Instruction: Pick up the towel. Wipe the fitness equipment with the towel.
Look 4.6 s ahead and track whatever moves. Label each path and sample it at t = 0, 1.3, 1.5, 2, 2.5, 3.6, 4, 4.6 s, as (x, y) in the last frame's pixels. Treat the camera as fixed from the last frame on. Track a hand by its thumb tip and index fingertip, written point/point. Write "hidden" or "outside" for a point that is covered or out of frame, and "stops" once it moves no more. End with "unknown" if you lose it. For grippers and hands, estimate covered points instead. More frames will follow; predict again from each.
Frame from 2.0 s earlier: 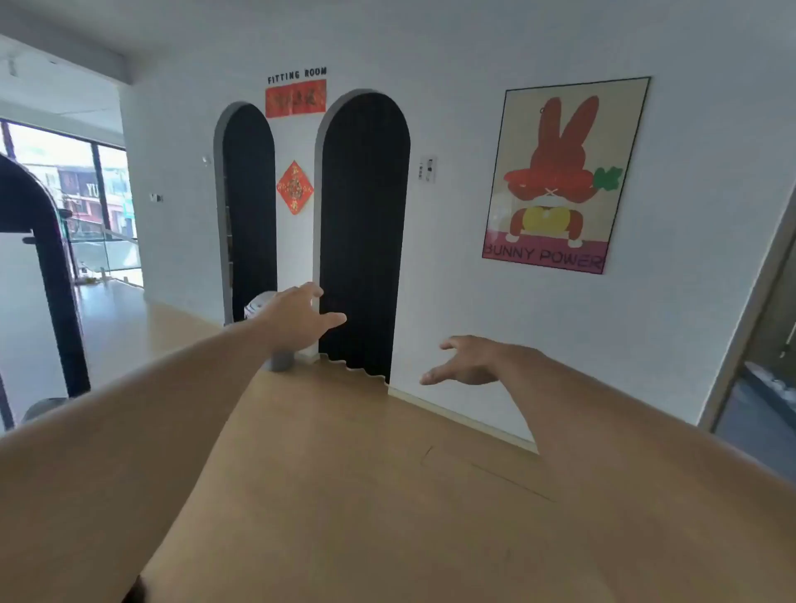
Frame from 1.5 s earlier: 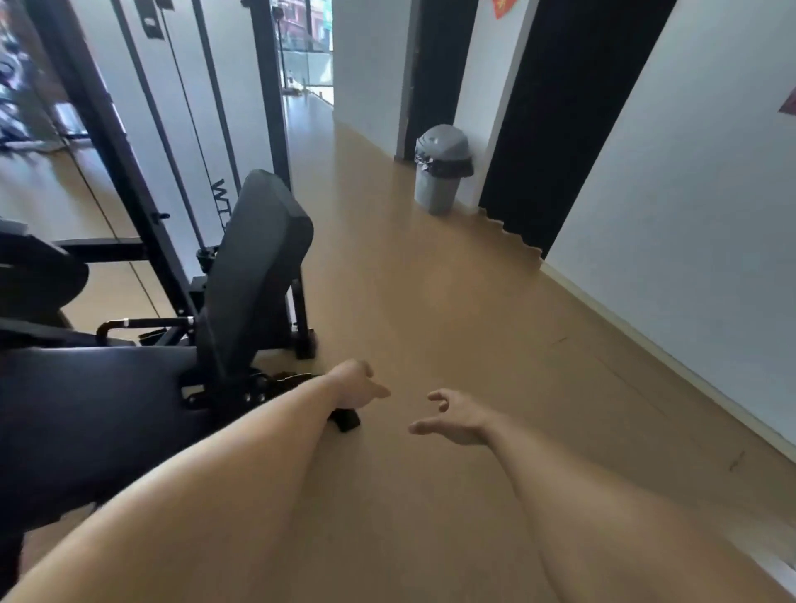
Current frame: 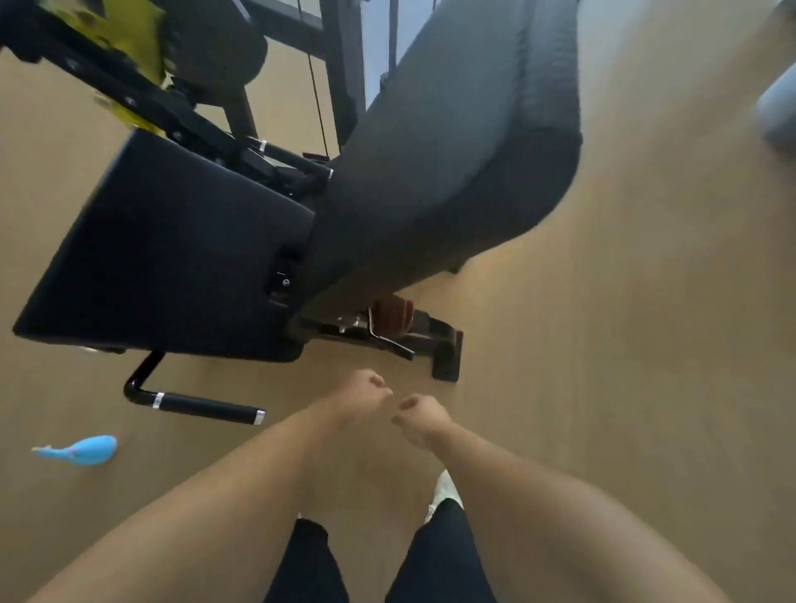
brown towel: (392, 316) (448, 356) (471, 412) (472, 468) outside (18, 312) (69, 299) (138, 308)
left hand: (389, 393)/(382, 385) (428, 371)/(429, 380) (448, 390)/(450, 405) (403, 469)/(407, 463) (151, 594)/(164, 561) outside (43, 370)/(46, 361) (106, 329)/(99, 306)
right hand: (392, 418)/(399, 409) (432, 400)/(446, 366) (450, 431)/(451, 399) (426, 466)/(430, 490) (209, 530)/(210, 540) (105, 180)/(101, 204) (183, 258)/(185, 278) (174, 284)/(211, 252)

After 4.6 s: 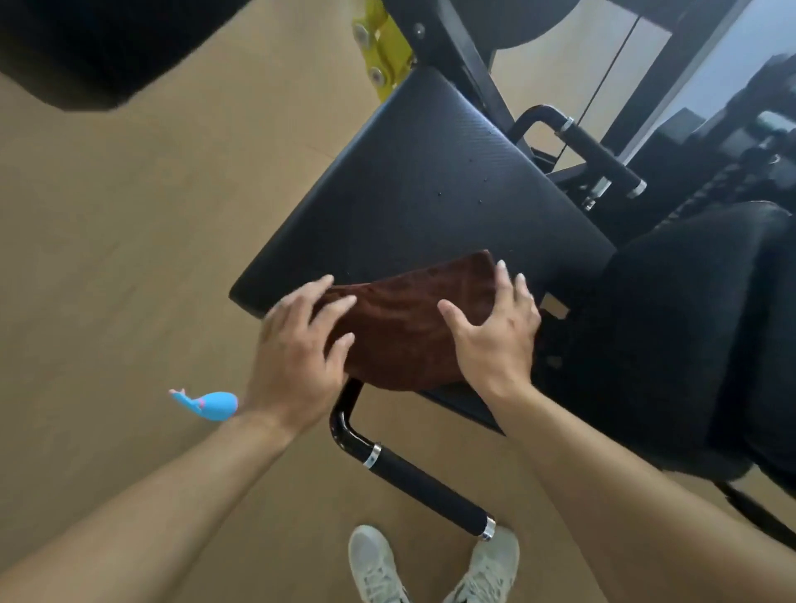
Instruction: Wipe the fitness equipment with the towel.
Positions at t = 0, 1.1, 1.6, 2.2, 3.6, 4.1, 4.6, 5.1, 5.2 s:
brown towel: (413, 326) (416, 216) (386, 310) (289, 286) (383, 190) (385, 158) (460, 220) (447, 142) (455, 158)
left hand: (349, 334)/(346, 296) (424, 255)/(399, 206) (393, 381)/(356, 353) (273, 387)/(230, 355) (361, 222)/(297, 198) (376, 176)/(332, 146) (427, 180)/(373, 166) (467, 201)/(380, 164) (468, 199)/(384, 161)
right hand: (449, 296)/(504, 261) (425, 226)/(418, 188) (375, 340)/(347, 306) (262, 342)/(243, 299) (370, 188)/(356, 165) (366, 142)/(357, 118) (436, 217)/(440, 178) (445, 104)/(452, 86) (450, 132)/(454, 112)

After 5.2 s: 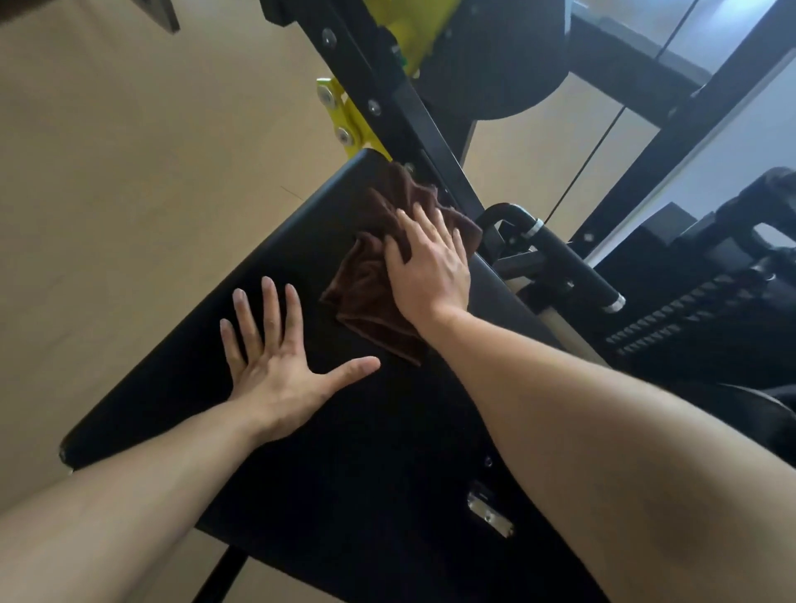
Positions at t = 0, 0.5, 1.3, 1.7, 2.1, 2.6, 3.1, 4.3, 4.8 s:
brown towel: (396, 264) (407, 403) (406, 259) (446, 340) (464, 292) (456, 338) (528, 377) (458, 339) (428, 551)
left hand: (381, 355)/(293, 278) (386, 362)/(296, 284) (396, 408)/(293, 281) (390, 407)/(290, 282) (390, 414)/(294, 284) (393, 416)/(297, 284) (399, 415)/(304, 287) (382, 420)/(298, 287) (367, 526)/(371, 451)
right hand: (389, 238)/(399, 210) (402, 386)/(419, 336) (384, 261)/(388, 222) (418, 329)/(443, 296) (459, 290)/(465, 256) (431, 340)/(443, 298) (511, 373)/(550, 350) (422, 350)/(449, 301) (386, 594)/(419, 523)

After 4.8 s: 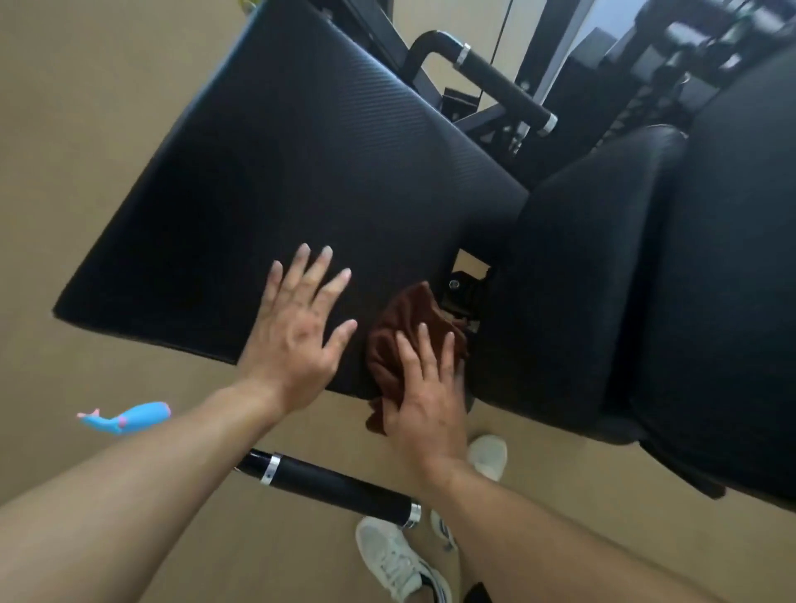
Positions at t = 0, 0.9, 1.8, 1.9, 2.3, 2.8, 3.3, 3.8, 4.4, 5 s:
brown towel: (413, 348) (433, 356) (371, 301) (366, 285) (227, 239) (187, 226) (318, 355) (356, 371) (344, 395) (346, 365)
left hand: (353, 320)/(345, 269) (320, 390)/(311, 341) (294, 401)/(293, 339) (283, 383)/(269, 325) (180, 337)/(144, 277) (163, 343)/(135, 295) (298, 303)/(251, 289) (335, 302)/(350, 327) (330, 331)/(355, 342) (322, 324)/(332, 304)
right hand: (385, 387)/(401, 329) (418, 397)/(432, 338) (361, 328)/(356, 266) (350, 295)/(351, 233) (240, 244)/(184, 204) (206, 251)/(131, 203) (318, 327)/(295, 320) (345, 362)/(414, 289) (381, 346)/(370, 337) (324, 410)/(341, 337)

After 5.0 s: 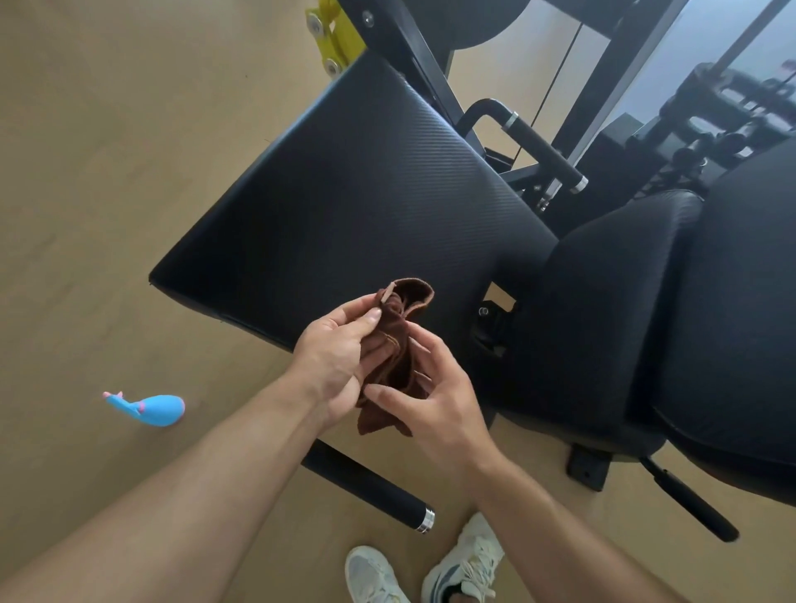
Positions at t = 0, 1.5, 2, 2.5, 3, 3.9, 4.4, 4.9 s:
brown towel: (393, 354) (398, 364) (401, 363) (392, 352) (401, 360) (348, 330) (345, 327) (323, 342)
left hand: (377, 316)/(387, 301) (383, 317)/(404, 304) (396, 310)/(402, 307) (358, 280)/(373, 280) (384, 295)/(402, 299) (221, 269)/(247, 279) (216, 276)/(246, 284) (199, 261)/(227, 270)
right hand: (371, 390)/(392, 329) (387, 313)/(394, 300) (416, 314)/(403, 289) (409, 329)/(404, 321) (409, 301)/(405, 296) (414, 273)/(414, 263) (434, 262)/(440, 258) (415, 356)/(426, 337)

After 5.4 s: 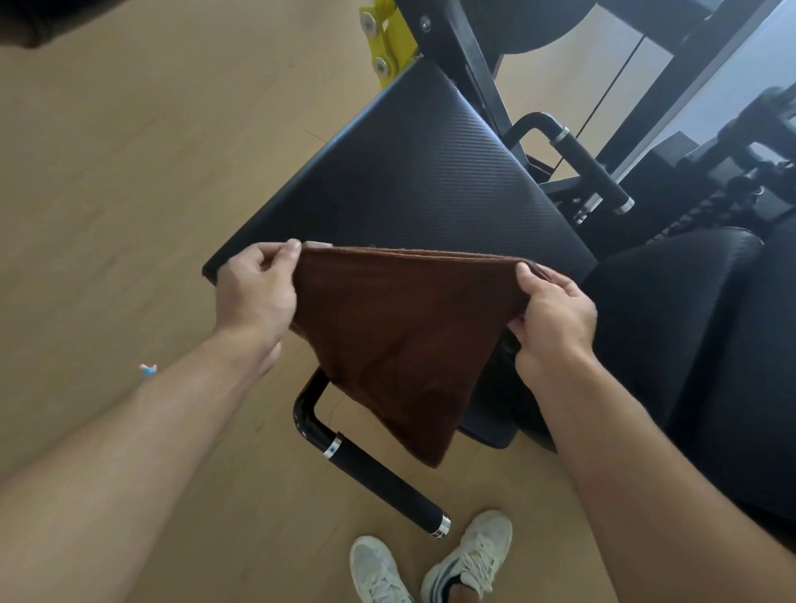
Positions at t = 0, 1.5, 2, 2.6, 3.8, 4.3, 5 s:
brown towel: (404, 336) (454, 353) (466, 174) (443, 300) (329, 302) (242, 256) (189, 266)
left hand: (288, 240)/(303, 250) (386, 276)/(388, 272) (429, 234)/(429, 208) (418, 244)/(403, 230) (258, 265)/(254, 236) (189, 276)/(187, 242) (169, 298)/(174, 267)
right hand: (515, 269)/(524, 267) (509, 233)/(479, 235) (552, 216)/(532, 195) (507, 255)/(514, 246) (321, 351)/(312, 301) (190, 290)/(188, 260) (188, 282)/(196, 247)

